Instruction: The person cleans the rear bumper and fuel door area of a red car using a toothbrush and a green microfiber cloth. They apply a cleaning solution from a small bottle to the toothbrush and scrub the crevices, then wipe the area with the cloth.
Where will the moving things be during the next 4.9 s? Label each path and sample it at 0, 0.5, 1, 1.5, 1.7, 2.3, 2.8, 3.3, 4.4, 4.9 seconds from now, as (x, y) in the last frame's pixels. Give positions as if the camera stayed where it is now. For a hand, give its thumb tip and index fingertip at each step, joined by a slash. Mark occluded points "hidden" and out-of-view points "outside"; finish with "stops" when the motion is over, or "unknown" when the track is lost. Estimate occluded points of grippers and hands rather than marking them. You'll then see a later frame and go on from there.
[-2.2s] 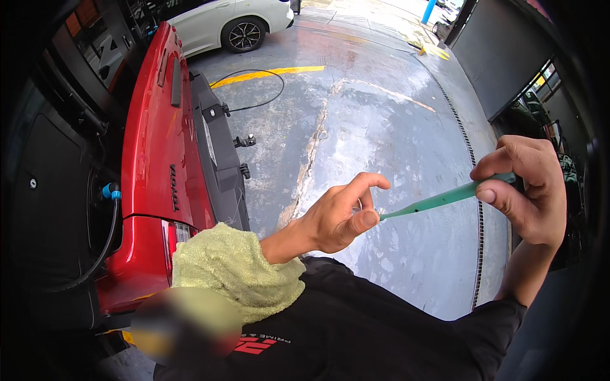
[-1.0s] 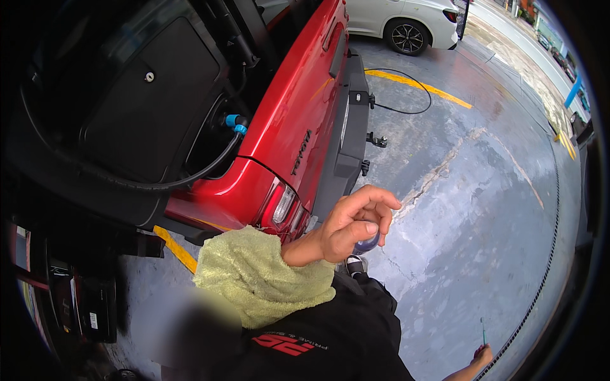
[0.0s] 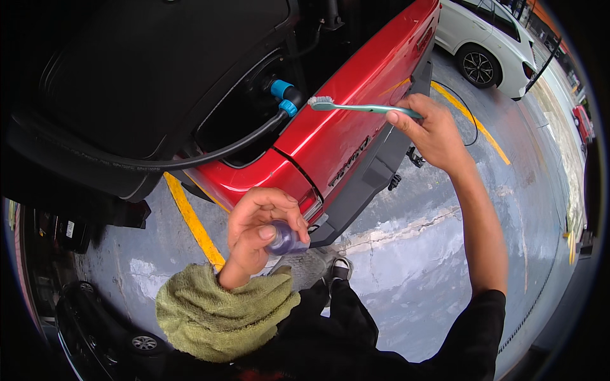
mint green toothbrush: (367, 109) (308, 80) (305, 79) (304, 79) (303, 77) (302, 79) (301, 71) (300, 71) (301, 73) (300, 77)
small translucent purple bottle: (286, 239) (270, 228) (270, 229) (269, 230) stops
left hand: (270, 229)/(290, 199) (268, 229)/(299, 207) (270, 232)/(301, 212) (270, 232)/(302, 210) (269, 232)/(301, 210) (268, 234)/(300, 214) stops
right hand: (390, 120)/(401, 119) (319, 83)/(339, 74) (318, 80)/(337, 74) (314, 79)/(337, 76) (312, 77)/(336, 74) (309, 78)/(336, 74) (307, 68)/(332, 59) (308, 70)/(333, 60) (309, 76)/(331, 66) (306, 77)/(332, 73)

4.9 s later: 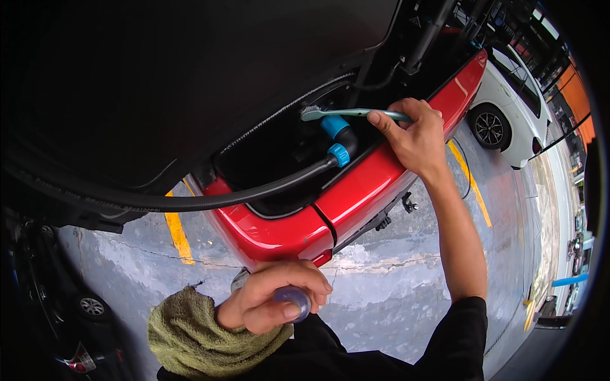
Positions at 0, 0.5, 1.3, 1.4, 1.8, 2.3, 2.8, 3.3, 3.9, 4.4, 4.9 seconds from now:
mint green toothbrush: (357, 112) (357, 109) (359, 97) (358, 97) (356, 97) (354, 108) (353, 107) (351, 105) (351, 105) (361, 105) (395, 92)
small translucent purple bottle: (292, 303) (303, 313) (323, 326) (321, 327) (315, 332) (310, 330) (304, 329) (301, 326) (299, 325) (298, 325) (312, 314)
left hand: (295, 311)/(326, 288) (307, 321)/(341, 302) (332, 336)/(361, 318) (331, 336)/(359, 318) (323, 340)/(351, 323) unknown
right hand: (368, 118)/(391, 121) (370, 116)/(391, 112) (370, 101)/(395, 95) (368, 103)/(394, 97) (365, 104)/(392, 95) (366, 116)/(388, 110) (365, 115)/(385, 109) (362, 111)/(386, 111) (362, 111)/(386, 112) (373, 112)/(393, 107) (407, 101)/(422, 95)

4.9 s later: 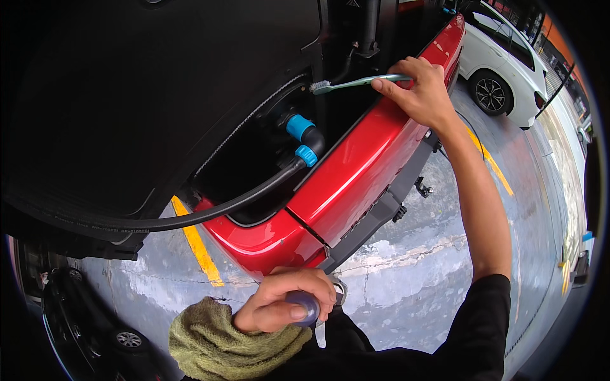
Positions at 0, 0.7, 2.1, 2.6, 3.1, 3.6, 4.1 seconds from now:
mint green toothbrush: (362, 81) (352, 79) (355, 84) (351, 82) (353, 91) (345, 74) (346, 74)
right hand: (374, 86)/(392, 76) (362, 83)/(383, 72) (365, 85)/(386, 79) (358, 83)/(382, 79) (360, 90)/(388, 98) (358, 78)/(381, 61) (356, 77)/(380, 63)

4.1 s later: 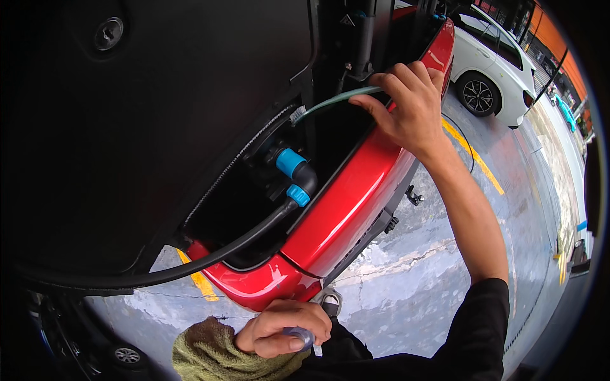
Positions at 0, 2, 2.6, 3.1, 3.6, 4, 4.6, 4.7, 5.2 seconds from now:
mint green toothbrush: (341, 97) (341, 98) (341, 99) (339, 105) (338, 112) (341, 109) (334, 103) stops
right hand: (353, 101)/(377, 85) (351, 101)/(372, 88) (357, 102)/(374, 81) (351, 107)/(373, 98) (348, 114)/(373, 112) (352, 114)/(370, 98) (346, 107)/(366, 92) (347, 104)/(366, 86) (348, 104)/(368, 91)

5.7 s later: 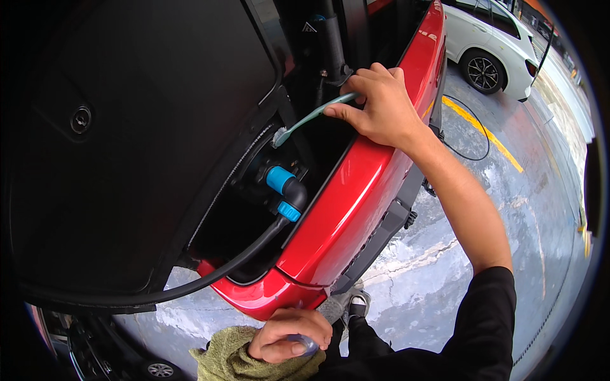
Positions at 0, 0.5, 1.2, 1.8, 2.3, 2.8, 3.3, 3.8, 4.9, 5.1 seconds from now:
mint green toothbrush: (316, 112) (326, 121) (319, 116) (323, 117) (320, 114) (313, 107) (315, 115) (321, 124) (361, 238) (332, 296)
small translucent purple bottle: (303, 345) (303, 345) (305, 346) (304, 344) (304, 345) (301, 345) (302, 345) (299, 344) (303, 357) (302, 369)
left hand: (301, 350)/(323, 344) (301, 350)/(322, 343) (302, 351)/(324, 343) (305, 349)/(325, 342) (306, 349)/(327, 343) (303, 350)/(324, 343) (301, 350)/(322, 344) (297, 349)/(320, 343) (295, 357)/(331, 323) (297, 369)/(333, 329)
right hand: (328, 117)/(351, 98) (341, 122)/(360, 104) (331, 117)/(354, 104) (335, 121)/(355, 103) (330, 116)/(351, 103) (327, 108)/(345, 84) (327, 117)/(350, 101) (331, 123)/(358, 118) (401, 253)/(401, 235) (367, 319)/(367, 301)

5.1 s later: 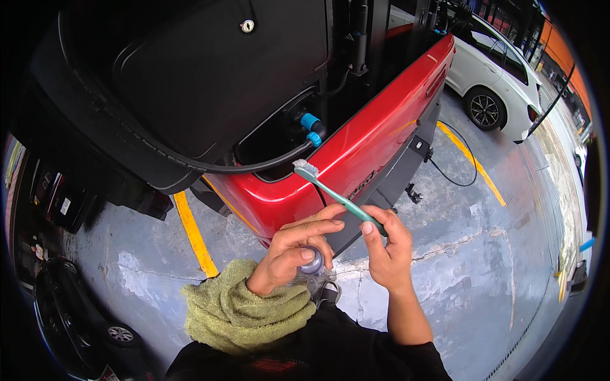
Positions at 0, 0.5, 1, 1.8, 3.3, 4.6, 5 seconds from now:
mint green toothbrush: (341, 200) (280, 218) (278, 212) (221, 249) (194, 271) (202, 250) (200, 251)
small translucent purple bottle: (311, 261) (280, 258) (278, 254) (233, 276) (213, 290) (217, 269) (216, 269)
green microfiber cloth: (243, 311) (243, 311) (228, 307) (404, 178) (372, 138) (364, 140) (366, 137)
left hand: (309, 256)/(341, 223) (277, 249)/(311, 216) (270, 239)/(301, 205) (205, 268)/(227, 235) (183, 290)/(200, 261) (185, 267)/(213, 247) (185, 267)/(213, 247)
right hand: (365, 223)/(366, 209) (340, 283)/(351, 260) (218, 322)/(216, 311) (405, 132)/(405, 104) (340, 95)/(344, 89) (338, 96)/(343, 95) (339, 98)/(343, 96)

